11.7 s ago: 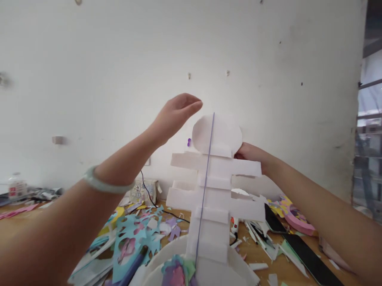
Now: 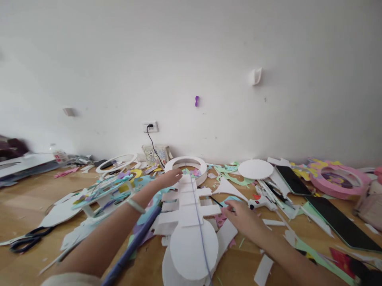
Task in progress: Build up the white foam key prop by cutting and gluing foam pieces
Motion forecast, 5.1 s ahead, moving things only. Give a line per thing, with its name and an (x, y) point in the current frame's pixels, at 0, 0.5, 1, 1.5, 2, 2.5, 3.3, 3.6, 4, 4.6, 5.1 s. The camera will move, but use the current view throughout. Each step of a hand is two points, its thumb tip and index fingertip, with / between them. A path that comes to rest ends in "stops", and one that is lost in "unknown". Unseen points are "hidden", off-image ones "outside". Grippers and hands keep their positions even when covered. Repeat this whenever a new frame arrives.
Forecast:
white foam key prop: (189, 199) (191, 188) (200, 164) (194, 164) (188, 165) (194, 161) (195, 159) (197, 159) (197, 157) (168, 154) (148, 162)
white hot glue gun: (263, 203) (263, 203) (263, 203) (263, 203) (263, 203) (263, 203) (264, 204) (263, 204) (264, 181) (265, 189) (265, 192)
left hand: (182, 169)/(181, 175) (193, 164)/(189, 164) (199, 129)/(198, 136) (209, 124)/(205, 134) (194, 154)/(204, 155) (197, 139)/(197, 140) (197, 146)/(202, 151) (197, 143)/(204, 146) (196, 142)/(205, 146) (166, 137)/(173, 139) (141, 143)/(150, 146)
right hand: (223, 208)/(221, 207) (213, 213)/(214, 202) (232, 172)/(227, 170) (234, 180)/(228, 176) (230, 181)/(226, 179) (234, 182)/(231, 181) (252, 188)/(259, 197) (249, 196)/(255, 204) (259, 182)/(257, 192) (247, 194)/(249, 202) (207, 232)/(206, 230)

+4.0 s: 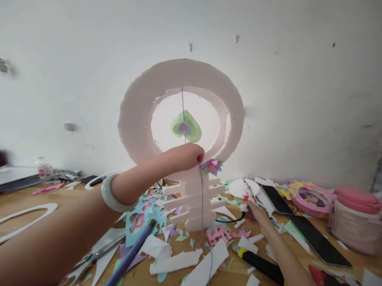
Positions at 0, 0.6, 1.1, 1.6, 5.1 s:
white foam key prop: (191, 175) (167, 172) (147, 179) (138, 193) (142, 229)
left hand: (191, 162)/(197, 166) (166, 158)/(172, 159) (144, 162)/(151, 164) (133, 181)/(139, 180) unknown
right hand: (246, 201)/(244, 210) (235, 212)/(237, 220) (197, 253)/(196, 251) (228, 215)/(228, 222) (234, 172)/(234, 174)

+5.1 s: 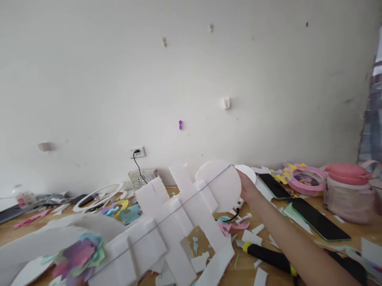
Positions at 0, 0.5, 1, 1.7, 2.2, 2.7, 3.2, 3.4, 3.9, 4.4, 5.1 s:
white foam key prop: (134, 248) (175, 215) (206, 191) (199, 187) (204, 195) (213, 194) (223, 194) (222, 192) (223, 190) (224, 191) (218, 191)

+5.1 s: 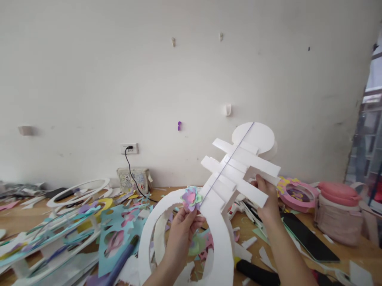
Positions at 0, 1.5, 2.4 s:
white foam key prop: (212, 199) (187, 209) (175, 202)
right hand: (253, 171)/(257, 185) (233, 186)/(233, 192) (225, 208)/(227, 210)

